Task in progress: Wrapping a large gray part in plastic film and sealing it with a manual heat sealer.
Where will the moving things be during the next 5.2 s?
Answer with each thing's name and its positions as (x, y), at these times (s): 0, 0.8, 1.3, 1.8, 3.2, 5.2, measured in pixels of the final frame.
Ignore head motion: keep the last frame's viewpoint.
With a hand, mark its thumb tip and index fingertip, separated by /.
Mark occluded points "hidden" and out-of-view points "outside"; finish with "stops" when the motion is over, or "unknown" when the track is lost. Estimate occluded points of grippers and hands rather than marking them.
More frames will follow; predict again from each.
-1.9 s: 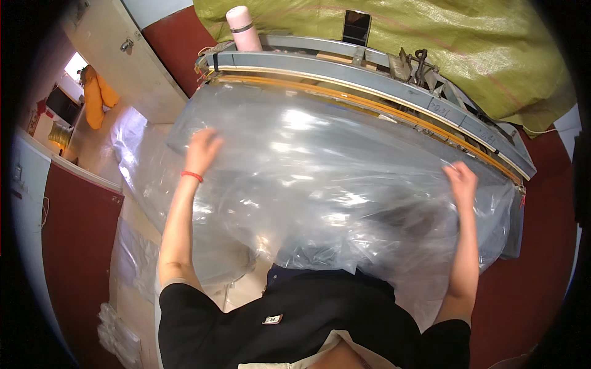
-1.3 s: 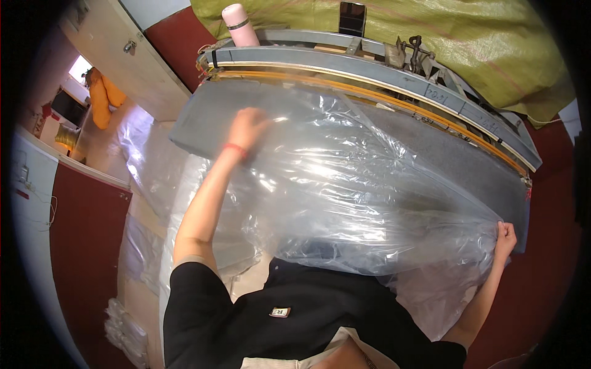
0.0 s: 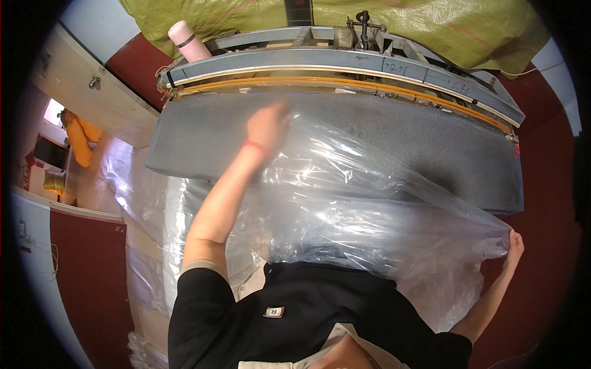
large clear plastic film: (356, 208) (354, 170) (343, 181) (342, 173) (352, 165) (298, 170)
left hand: (288, 116)/(286, 108) (234, 95)/(233, 99) (235, 115)/(233, 116) (245, 105)/(239, 107) (217, 86)/(227, 92) (185, 120)/(171, 113)
right hand: (514, 231)/(511, 236) (492, 132)/(493, 137) (498, 150)/(499, 157) (497, 150)/(499, 158) (495, 123)/(493, 126) (520, 173)/(522, 178)

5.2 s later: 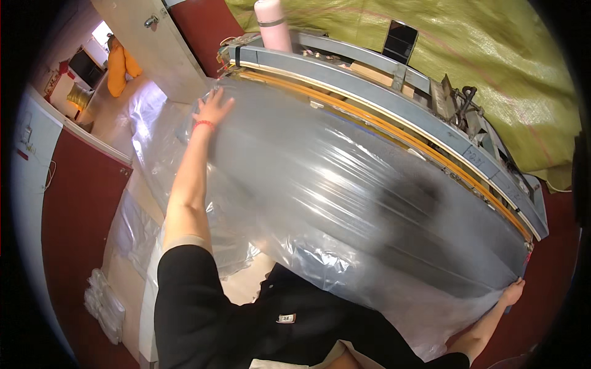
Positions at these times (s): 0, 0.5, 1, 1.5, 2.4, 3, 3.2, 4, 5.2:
large clear plastic film: (337, 208) (280, 204) (266, 216) (269, 209) (185, 244) (187, 238) (278, 219) (408, 277) (430, 278)
left hand: (236, 104)/(223, 90) (168, 138)/(167, 135) (171, 203)/(172, 203) (182, 193)/(182, 192) (190, 256)/(193, 216) (66, 230)/(55, 222) (198, 291)/(203, 273) (466, 213)/(458, 218) (424, 229)/(422, 229)
right hand: (521, 276)/(520, 281) (534, 272)/(534, 278) (525, 207)/(528, 205) (493, 183)/(495, 182) (289, 277)/(280, 256) (486, 99)/(482, 79) (457, 218)/(450, 203) (461, 310)/(470, 297) (498, 250)/(491, 252)

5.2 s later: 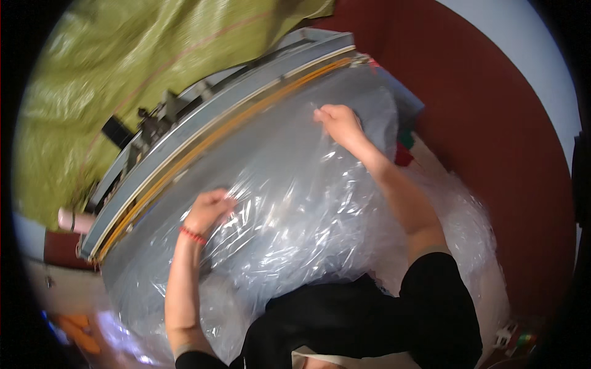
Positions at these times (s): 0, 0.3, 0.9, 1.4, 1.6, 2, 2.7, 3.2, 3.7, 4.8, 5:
large clear plastic film: (291, 212) (308, 202) (257, 235) (228, 269) (232, 266) (240, 263) (240, 223) (232, 224) (209, 256) (263, 237) (265, 234)
left hand: (234, 203)/(232, 205) (227, 209)/(227, 212) (173, 296)/(171, 292) (141, 289)/(134, 285) (163, 282)/(149, 269) (149, 253)/(145, 255) (113, 244)/(116, 247) (108, 244)/(111, 246) (106, 280)/(103, 280) (175, 280)/(161, 268) (171, 265)/(156, 252)
right hand: (316, 116)/(317, 124) (374, 98)/(381, 98) (379, 92)/(383, 91) (389, 85)/(394, 85) (391, 85)/(397, 86) (405, 77)/(404, 80) (338, 69)/(339, 72) (348, 61)/(349, 61) (192, 134)/(188, 120) (380, 110)/(387, 113) (379, 109)/(387, 112)

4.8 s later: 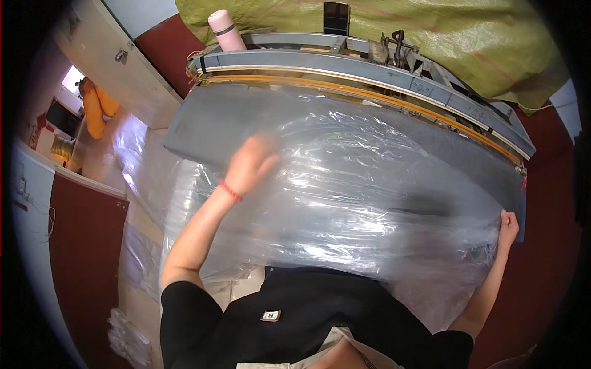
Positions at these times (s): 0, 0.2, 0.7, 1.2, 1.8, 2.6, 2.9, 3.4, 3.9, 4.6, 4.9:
large clear plastic film: (351, 203) (354, 203) (356, 200) (360, 197) (354, 214) (368, 187) (373, 181) (385, 186) (372, 210) (382, 229) (371, 225)
left hand: (278, 162)/(277, 142) (289, 150)/(288, 127) (272, 98)/(275, 97) (283, 116)/(278, 113) (300, 140)/(295, 120) (243, 77)/(243, 82) (243, 77)/(243, 82) (253, 84)/(252, 84) (313, 250)/(323, 239) (270, 240)/(286, 231) (196, 200)/(196, 191)
right hand: (505, 212)/(506, 219) (505, 211)/(506, 218) (506, 214)/(507, 220) (506, 212)/(507, 217) (512, 238)/(510, 244) (498, 146)/(496, 149) (500, 148)/(500, 153) (516, 176)/(519, 176) (494, 248)/(493, 244) (470, 265)/(467, 259) (514, 169)/(520, 158)

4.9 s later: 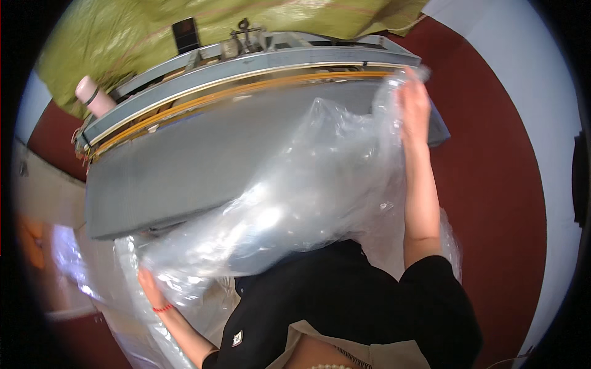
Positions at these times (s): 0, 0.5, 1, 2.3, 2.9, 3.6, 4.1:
large clear plastic film: (295, 203) (238, 194) (257, 184) (254, 240) (245, 196) (324, 186) (306, 191)
left hand: (145, 270)/(141, 262) (145, 208)/(135, 186) (195, 126)/(191, 127) (106, 272)/(107, 264) (106, 177)/(97, 173) (378, 168)/(380, 151) (120, 232)/(129, 202)
right hand: (404, 85)/(407, 73) (298, 95)/(295, 89) (292, 99)/(292, 86) (467, 142)/(466, 142) (439, 115)/(441, 117) (428, 108)/(430, 112) (432, 109)/(433, 112)

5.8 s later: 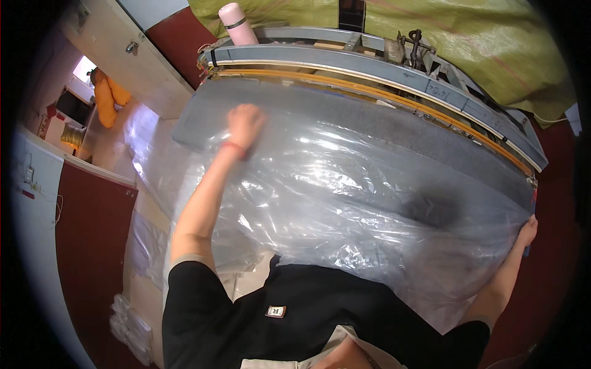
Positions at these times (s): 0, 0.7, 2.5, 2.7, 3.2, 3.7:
large clear plastic film: (337, 208) (387, 197) (313, 209) (307, 219) (331, 232) (349, 202)
left hand: (262, 119)/(257, 119) (242, 79)/(246, 87) (227, 151)/(230, 139) (232, 183)/(235, 180) (175, 155)/(179, 151) (218, 104)/(211, 96)
right hand: (531, 213)/(531, 217) (549, 207)/(546, 205) (294, 140)/(295, 132) (335, 146)/(341, 146) (541, 271)/(538, 280) (534, 238)/(533, 241)

